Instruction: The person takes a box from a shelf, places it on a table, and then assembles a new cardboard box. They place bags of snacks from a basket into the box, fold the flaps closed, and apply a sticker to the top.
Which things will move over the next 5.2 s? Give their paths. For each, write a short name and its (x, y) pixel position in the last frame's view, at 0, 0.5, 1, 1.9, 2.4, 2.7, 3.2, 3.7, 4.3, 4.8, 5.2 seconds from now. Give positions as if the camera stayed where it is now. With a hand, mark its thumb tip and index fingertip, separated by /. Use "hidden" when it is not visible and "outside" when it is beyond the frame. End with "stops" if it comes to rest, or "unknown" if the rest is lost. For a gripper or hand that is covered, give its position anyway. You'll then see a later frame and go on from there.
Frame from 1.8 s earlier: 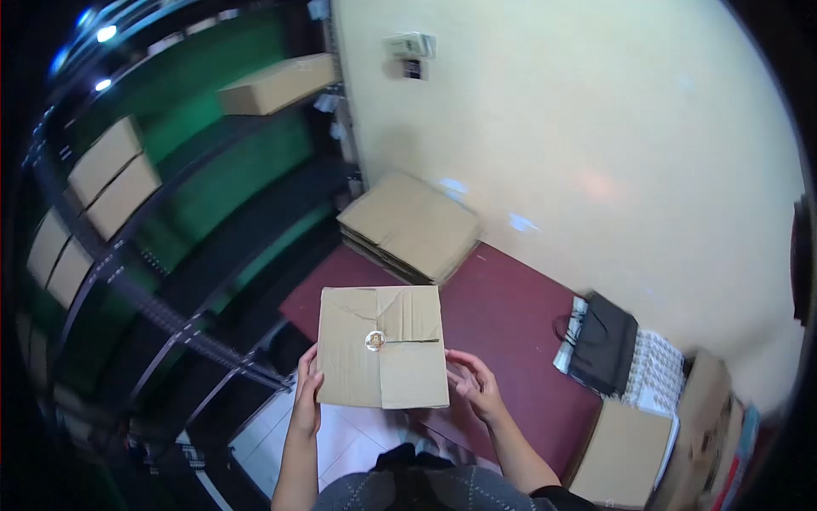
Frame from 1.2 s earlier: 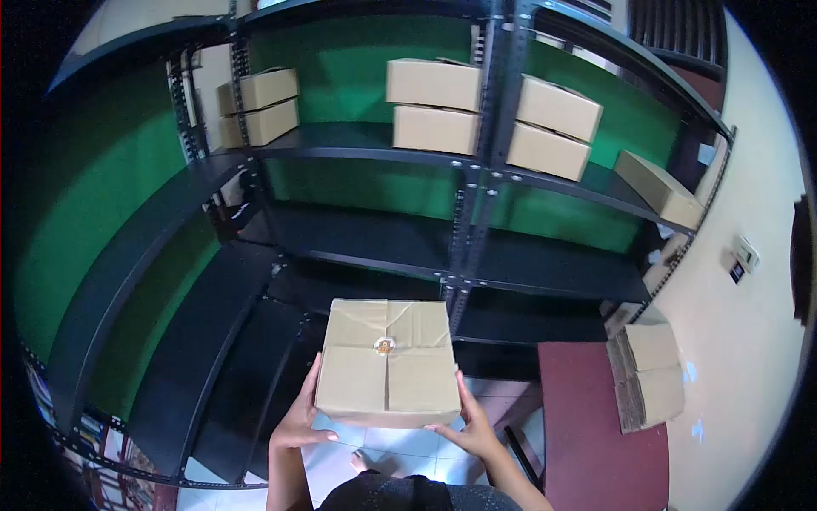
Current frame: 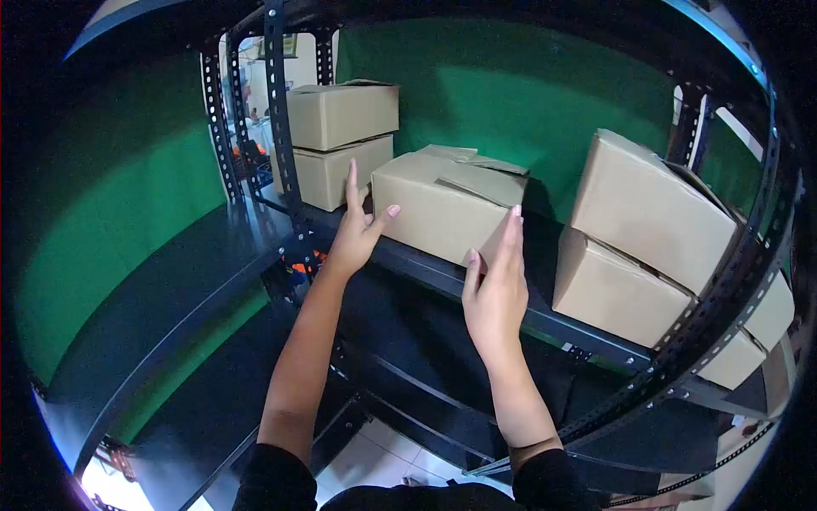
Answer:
small closed cardboard box with sticker: (449, 202) (478, 198) stops
wide flat cardboard mailer box: hidden hidden hidden hidden hidden hidden hidden hidden (760, 409) (749, 389) (751, 352)
left hand: (395, 205)/(352, 165) (263, 396)/(219, 362) unknown
right hand: (480, 254)/(521, 211) (338, 380)/(361, 339) unknown

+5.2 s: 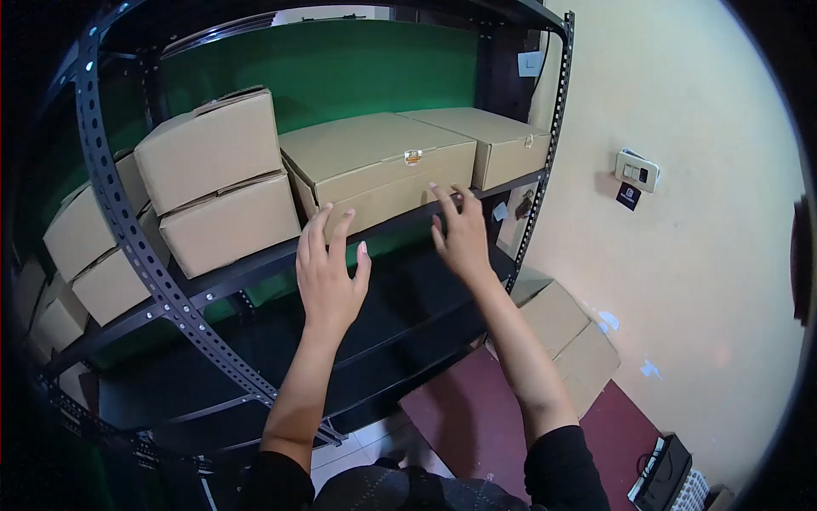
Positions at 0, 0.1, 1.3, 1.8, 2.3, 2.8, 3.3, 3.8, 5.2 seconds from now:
wide flat cardboard mailer box: (377, 166) (464, 197) stops
foldable cardboard box with flaps: (568, 339) (568, 339) (555, 390) (567, 434) (626, 505) outside outside outside (652, 489)
left hand: (355, 248)/(346, 217) (358, 243)/(348, 210) (508, 374)/(496, 371) (518, 420)/(515, 419) (606, 484)/(613, 474) outside outside (681, 498)/(679, 485) (657, 483)/(658, 480)
right hand: (441, 220)/(442, 186) (447, 232)/(449, 198) (588, 448)/(593, 440) (584, 501)/(590, 496) outside unknown

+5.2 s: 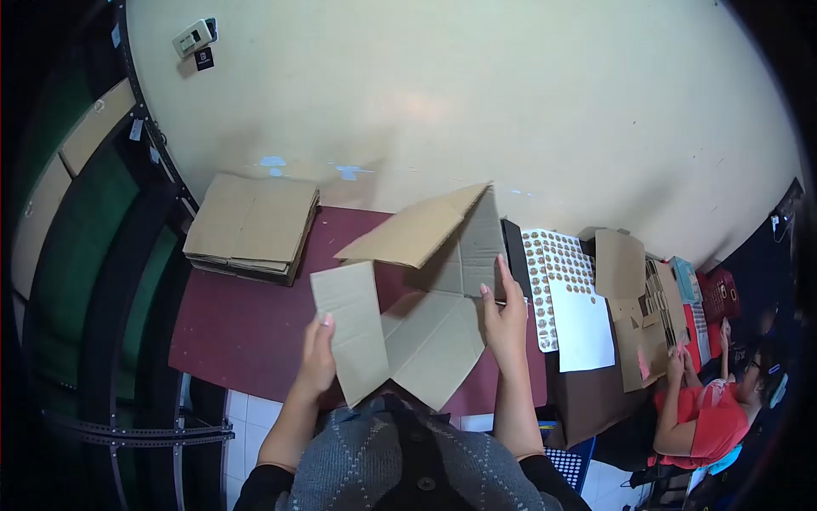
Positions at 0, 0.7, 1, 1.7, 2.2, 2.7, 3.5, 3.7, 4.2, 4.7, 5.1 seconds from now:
foldable cardboard box with flaps: (415, 304) (344, 324) (313, 322) (311, 316) (306, 301) (322, 302) (418, 302) (412, 310) (427, 317) (423, 327) (412, 333)
left hand: (326, 313)/(346, 303) (302, 284)/(292, 259) (287, 293)/(284, 269) (285, 331)/(302, 322) (258, 350)/(283, 329) (277, 318)/(253, 275) (391, 301)/(388, 266) (405, 312)/(407, 263) (422, 319)/(439, 275) (422, 326)/(451, 292) (422, 317)/(441, 298)
right hand: (489, 287)/(498, 264) (393, 367)/(384, 351) (362, 308)/(360, 297) (351, 256)/(353, 236) (338, 298)/(372, 248) (389, 309)/(389, 314) (432, 345)/(427, 330) (429, 353)/(423, 341) (475, 299)/(488, 269) (468, 314)/(477, 272) (455, 322)/(464, 287)

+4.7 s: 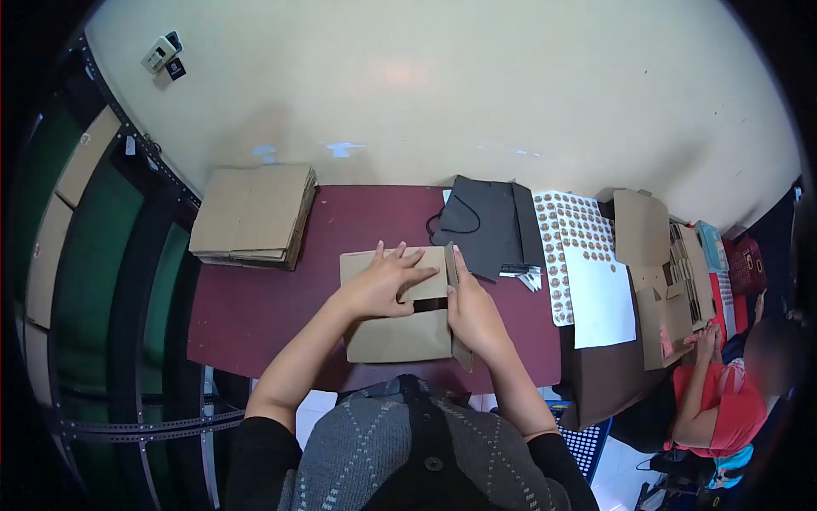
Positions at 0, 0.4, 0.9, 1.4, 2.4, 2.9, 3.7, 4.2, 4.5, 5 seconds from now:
foldable cardboard box with flaps: (406, 307) (400, 312) (403, 306) (401, 299) (391, 299) (365, 306) (361, 317) (376, 327) (377, 331) (353, 260)
left hand: (407, 305)/(436, 268) (412, 294)/(430, 274) (420, 266)/(429, 252) (426, 262)/(440, 251) (381, 291)/(396, 268) (375, 296)/(379, 260) (342, 299)/(323, 263) (347, 308)/(325, 276) (339, 303)/(329, 287) (255, 279)/(284, 264)
right hand: (453, 291)/(461, 247) (442, 300)/(451, 262) (443, 301)/(447, 260) (437, 303)/(446, 265) (399, 309)/(405, 289) (387, 314)/(392, 279) (385, 314)/(397, 294) (410, 316)/(427, 288) (413, 319)/(426, 295) (446, 257)/(416, 242)

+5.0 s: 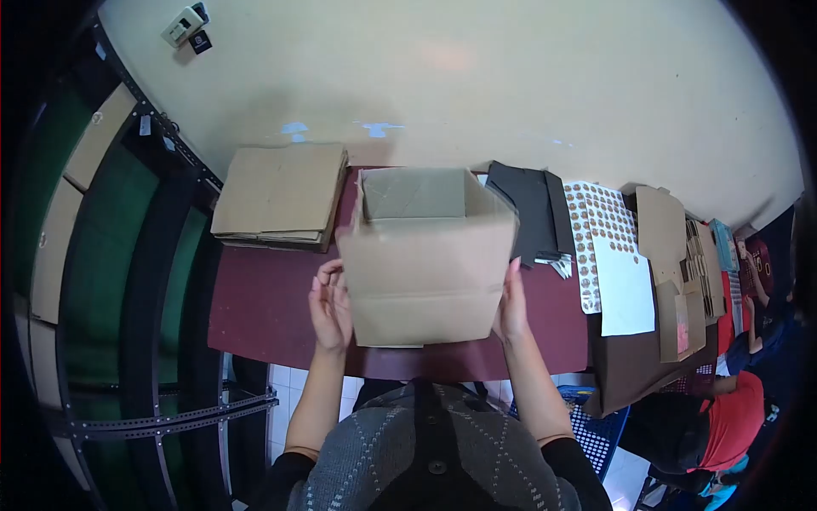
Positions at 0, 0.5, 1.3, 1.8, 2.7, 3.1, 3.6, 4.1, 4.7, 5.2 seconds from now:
foldable cardboard box with flaps: (425, 262) (415, 325) (425, 339) (435, 298) (442, 324) (440, 316) (425, 306) (413, 306) (433, 321) (439, 323)
left hand: (308, 281)/(342, 264) (365, 325)/(361, 306) (390, 352)/(367, 320) (386, 303)/(372, 274) (411, 372)/(416, 368) (425, 363)/(407, 331) (384, 322)/(396, 309) (396, 371)/(388, 351) (399, 369)/(392, 360) (402, 368)/(396, 359)
right hand: (523, 261)/(487, 243) (488, 312)/(473, 297) (455, 330)/(473, 308) (439, 365)/(431, 330) (458, 297)/(459, 265) (473, 293)/(477, 288) (462, 306)/(471, 306) (454, 310)/(463, 306) (455, 296)/(458, 278) (460, 295)/(468, 290)

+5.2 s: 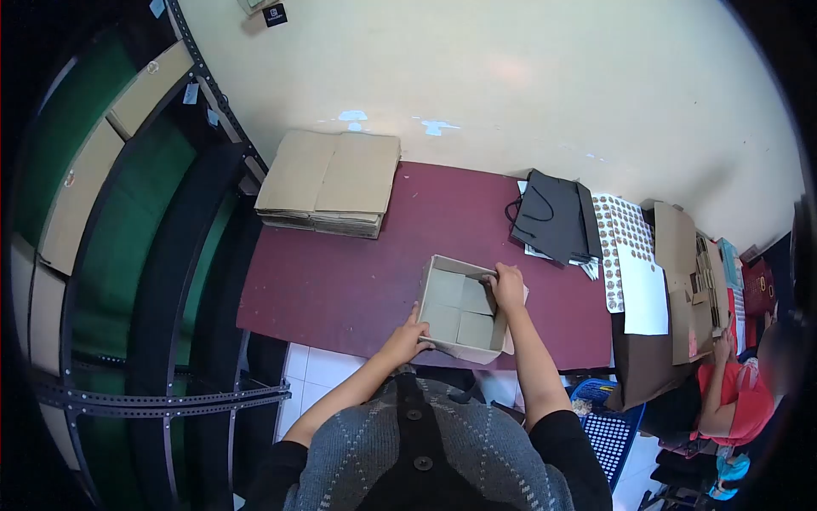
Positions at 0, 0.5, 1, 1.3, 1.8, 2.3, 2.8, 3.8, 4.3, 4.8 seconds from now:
foldable cardboard box with flaps: (463, 308) (466, 296) (468, 280) (475, 280) (488, 269) stops
clear bag of yellow snacks: (581, 408) (581, 408) (581, 408) (581, 408) (581, 408) (581, 408) (595, 393) (637, 416) (552, 367) (451, 344)
left hand: (430, 346)/(424, 337) (434, 340)/(429, 329) (448, 327)/(441, 318) (460, 332)/(452, 319) (567, 309)/(577, 261) (626, 403)/(630, 398) (598, 401)/(600, 392) (653, 421)/(662, 414) (564, 386)/(557, 369) (450, 355)/(445, 346)
right hand: (488, 277)/(496, 273) (508, 301)/(528, 280) (512, 294)/(525, 280) (568, 318)/(574, 306) (615, 371)/(610, 369) (612, 427)/(611, 425) (593, 414)/(589, 414) (639, 428)/(643, 426) (616, 390)/(631, 373) (461, 360)/(451, 344)

